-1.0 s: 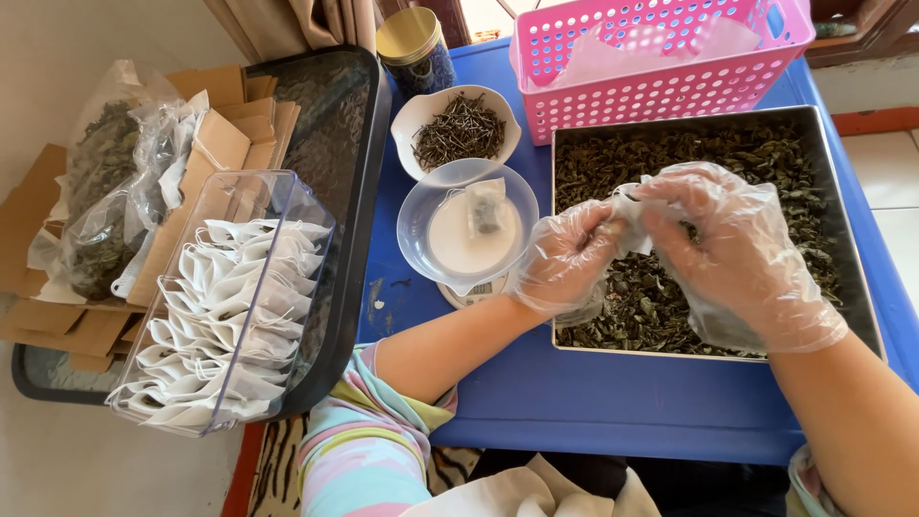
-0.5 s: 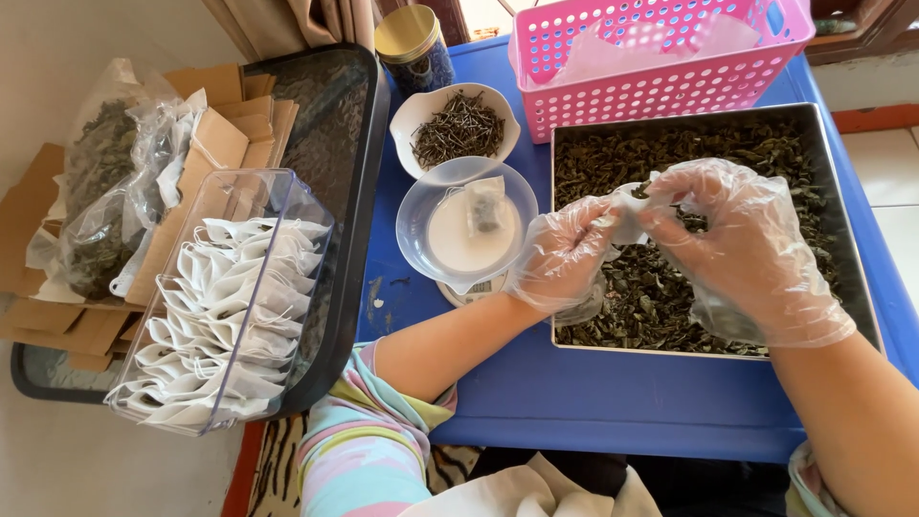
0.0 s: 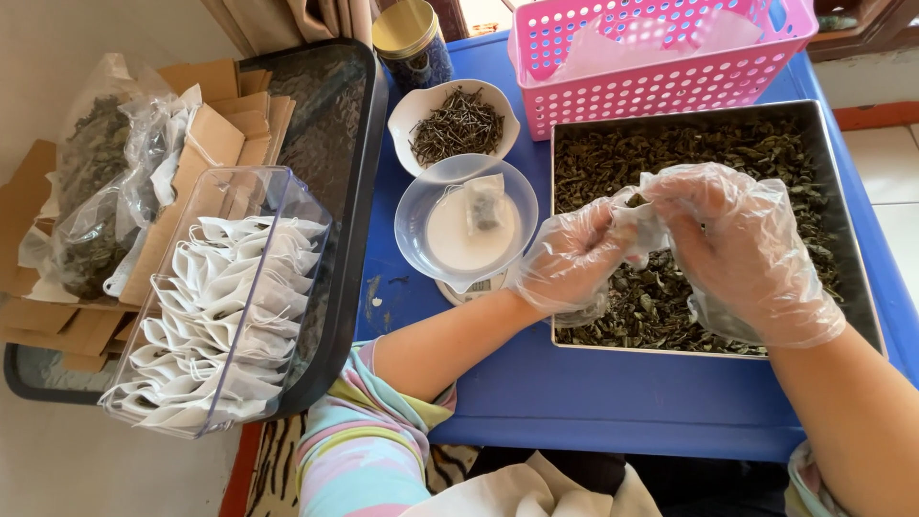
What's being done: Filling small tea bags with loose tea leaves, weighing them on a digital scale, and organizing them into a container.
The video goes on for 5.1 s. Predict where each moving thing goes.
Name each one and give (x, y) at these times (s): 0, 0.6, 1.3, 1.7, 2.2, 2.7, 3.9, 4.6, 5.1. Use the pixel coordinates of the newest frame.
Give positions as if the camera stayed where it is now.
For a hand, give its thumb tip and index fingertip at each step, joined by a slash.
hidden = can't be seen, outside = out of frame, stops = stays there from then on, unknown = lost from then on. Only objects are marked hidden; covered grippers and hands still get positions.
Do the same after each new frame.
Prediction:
small white tea bag: (640, 224) (635, 230) (613, 227) (617, 226) (618, 236) (700, 181) (436, 225) stops
left hand: (631, 227)/(638, 235) (614, 218)/(628, 231) (612, 215)/(630, 201) (621, 224)/(637, 208) (620, 221)/(621, 217) (668, 298)/(678, 256) (645, 354)/(702, 339) (666, 362)/(711, 334) (672, 366)/(705, 338)
right hand: (672, 199)/(657, 190) (657, 210)/(657, 197) (626, 239)/(626, 220) (627, 239)/(630, 235) (626, 239)/(630, 239) (712, 157)/(723, 158) (583, 232)/(579, 198) (589, 246)/(583, 203) (591, 246)/(583, 205)

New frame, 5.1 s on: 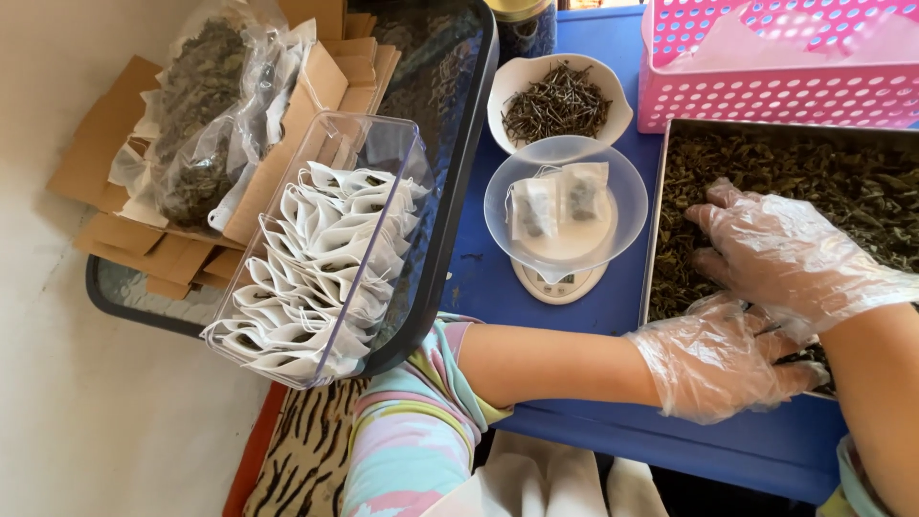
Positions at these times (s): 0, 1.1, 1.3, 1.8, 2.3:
small white tea bag: (533, 208) (533, 208) (543, 204) (546, 205) (799, 169)
left hand: (768, 396)/(812, 373) (756, 360)/(821, 351) (756, 356)/(812, 340) (768, 367)/(807, 338) (802, 313)/(799, 292)
right hand: (699, 256)/(694, 211) (598, 213)/(587, 185) (554, 230)/(558, 175) (562, 189)/(566, 191) (839, 139)/(796, 155)

